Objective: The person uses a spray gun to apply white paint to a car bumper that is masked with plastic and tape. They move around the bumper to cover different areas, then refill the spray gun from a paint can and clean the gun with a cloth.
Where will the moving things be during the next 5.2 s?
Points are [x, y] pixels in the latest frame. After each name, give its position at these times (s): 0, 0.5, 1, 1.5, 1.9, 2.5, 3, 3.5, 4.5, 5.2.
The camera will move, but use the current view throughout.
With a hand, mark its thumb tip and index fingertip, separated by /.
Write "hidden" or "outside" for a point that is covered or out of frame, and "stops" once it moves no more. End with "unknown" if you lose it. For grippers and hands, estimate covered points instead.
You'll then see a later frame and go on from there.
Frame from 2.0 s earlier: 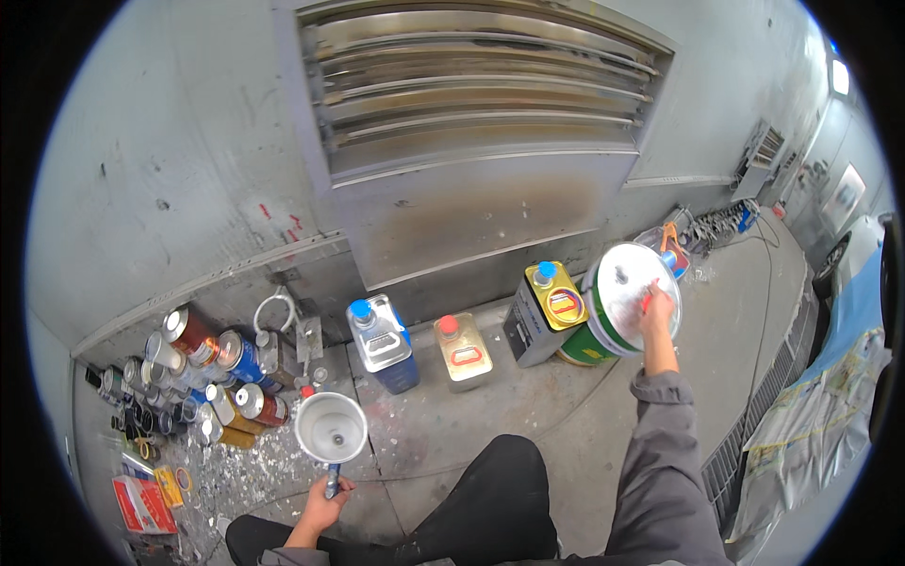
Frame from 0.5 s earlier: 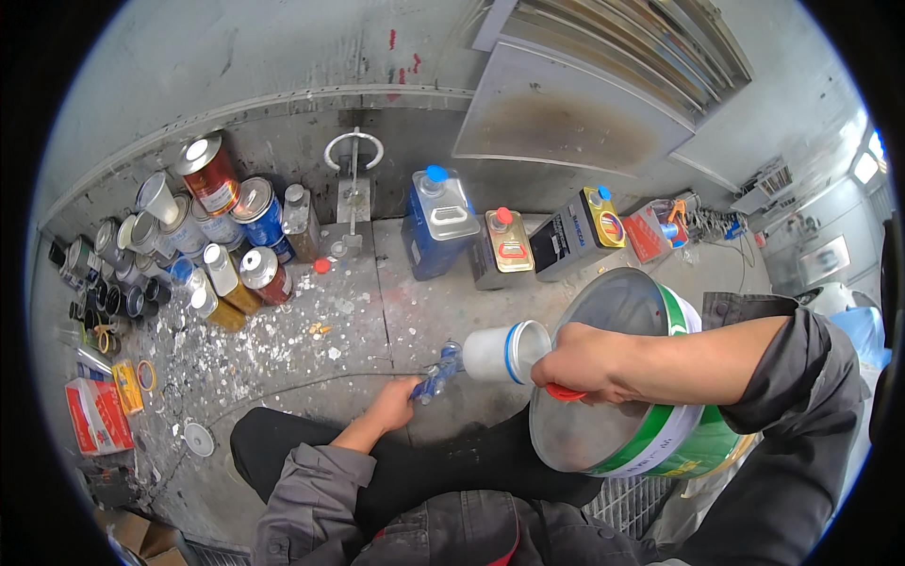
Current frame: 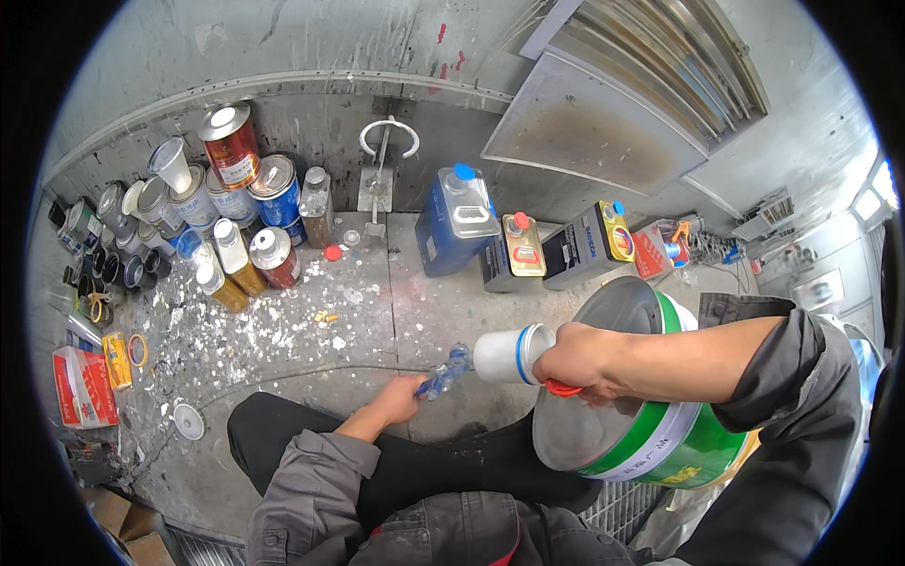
blue spray gun with white cup: [491, 358] [494, 359] [542, 320] [487, 310] [448, 341] [422, 272] [389, 267] [399, 265] [271, 258] [211, 241]
large green can with red handle: [636, 399] [645, 391] [681, 349] [647, 278] [626, 261] [631, 269] stops
yellow plastic wipe packet: [117, 359] [117, 359] [117, 359] [117, 359] [117, 359] [117, 359] [117, 359] [125, 369] [120, 375] [176, 383]
left hand: [416, 396]/[425, 393] [420, 398]/[430, 390] [467, 362]/[480, 354] [436, 368]/[442, 365] [422, 383]/[424, 369] [405, 372]/[400, 356] [292, 382]/[297, 356] [124, 374]/[126, 372] [145, 390]/[137, 378] [136, 390]/[127, 376]
right hand: [543, 375]/[545, 383] [568, 371]/[583, 378] [715, 321]/[710, 322] [687, 267]/[686, 266] [668, 243]/[666, 246] [465, 377]/[454, 314] [361, 354]/[367, 341] [364, 353]/[379, 334] [263, 362]/[273, 369] [207, 347]/[209, 313]

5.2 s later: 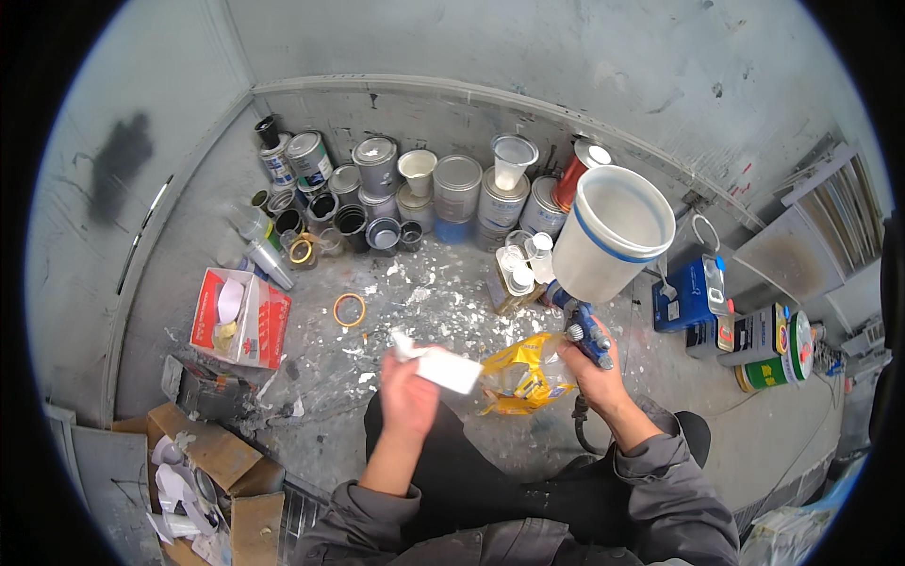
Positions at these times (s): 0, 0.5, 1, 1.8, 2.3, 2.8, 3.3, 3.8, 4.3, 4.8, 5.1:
blue spray gun with white cup: [597, 262] [552, 249] [530, 267] [577, 321] [562, 316] [557, 316] [555, 316] [557, 310] [523, 314] [507, 355] [500, 357]
yellow plastic wipe packet: [526, 375] [363, 390] [266, 467] [182, 529] stops
white cloth wipe: [444, 368] [342, 412] [207, 447] [511, 341] [498, 342] [500, 341] [492, 338] [498, 332] [492, 336] [552, 323] [524, 352]
left hand: [419, 366]/[409, 349] [334, 409]/[332, 398] [197, 444]/[189, 427] [499, 327]/[503, 314] [483, 323]/[488, 314] [490, 329]/[497, 322] [479, 323]/[496, 318] [472, 310]/[506, 299] [495, 328]/[491, 333] [531, 342]/[550, 335] [517, 331]/[537, 322]
right hand: [560, 349]/[564, 319] [540, 334]/[543, 328] [533, 341]/[535, 311] [614, 356]/[613, 324] [610, 353]/[606, 321] [611, 346]/[610, 314] [619, 345]/[615, 312] [614, 346]/[614, 313] [579, 355]/[579, 316] [562, 379]/[541, 364] [566, 377]/[543, 362]

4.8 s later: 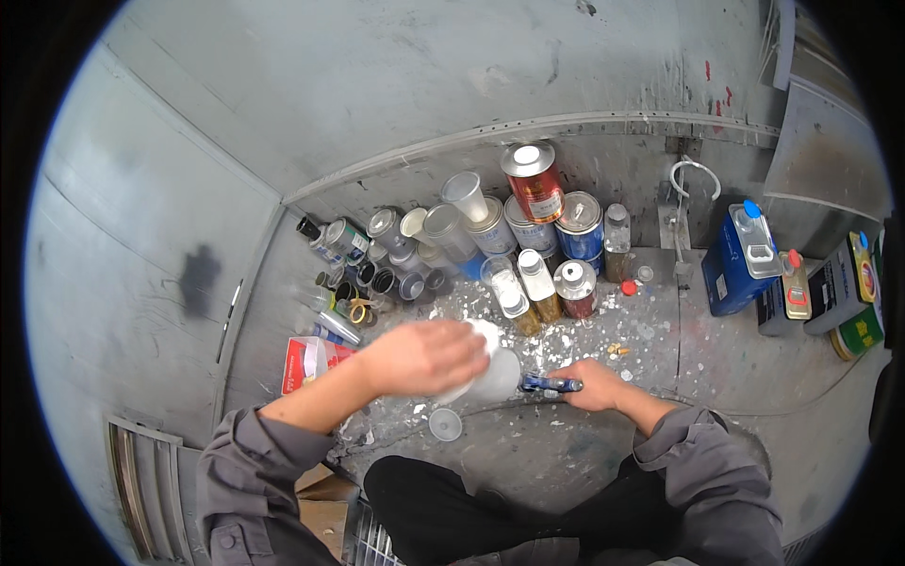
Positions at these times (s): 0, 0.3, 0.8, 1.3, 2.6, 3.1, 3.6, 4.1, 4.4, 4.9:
blue spray gun with white cup: [501, 376] [494, 379] [491, 353] [493, 395] [501, 383] [529, 326] [536, 323] [536, 321] [528, 316] [518, 310]
white cloth wipe: [478, 344] [459, 373] [454, 385] [482, 364] [446, 372] [419, 345] [436, 356] [443, 350] [441, 351] [444, 325]
left hand: [457, 364]/[475, 356] [451, 355]/[471, 344] [449, 383]/[457, 398] [446, 391]/[468, 382] [428, 361]/[436, 343] [391, 351]/[412, 317] [420, 351]/[441, 325] [423, 340]/[448, 334] [426, 329]/[434, 321] [422, 316]/[412, 281]
right hand: [566, 397]/[543, 383] [572, 394]/[546, 380] [577, 370]/[566, 341] [573, 400]/[559, 397] [566, 391]/[542, 374] [571, 374]/[557, 353] [568, 377]/[556, 356] [565, 376]/[557, 357] [557, 377]/[550, 358] [540, 390]/[540, 383]

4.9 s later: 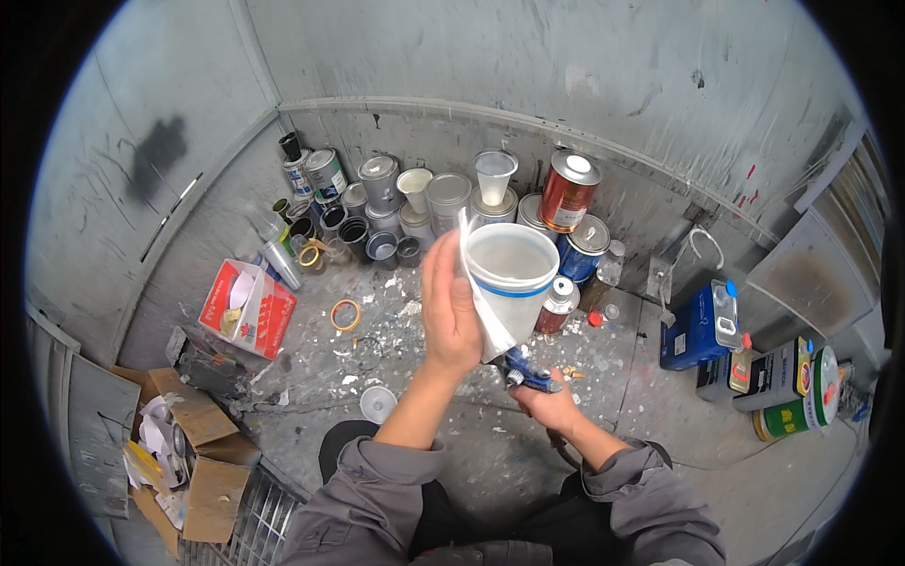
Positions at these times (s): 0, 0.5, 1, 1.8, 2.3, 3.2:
blue spray gun with white cup: [512, 304] [498, 278] [474, 377] [454, 285] [469, 303] [481, 358]
white cloth wipe: [481, 294] [503, 310] [435, 299] [469, 318] [449, 308] [527, 363]
left hand: [465, 276]/[455, 235] [461, 281]/[451, 252] [442, 259]/[501, 310] [448, 297]/[413, 260] [489, 309]/[461, 250] [465, 302]/[510, 332]
right hand: [515, 391]/[513, 384] [499, 379]/[498, 354] [503, 436]/[508, 434] [494, 376]/[481, 359] [495, 397]/[492, 395] [528, 406]/[509, 386]

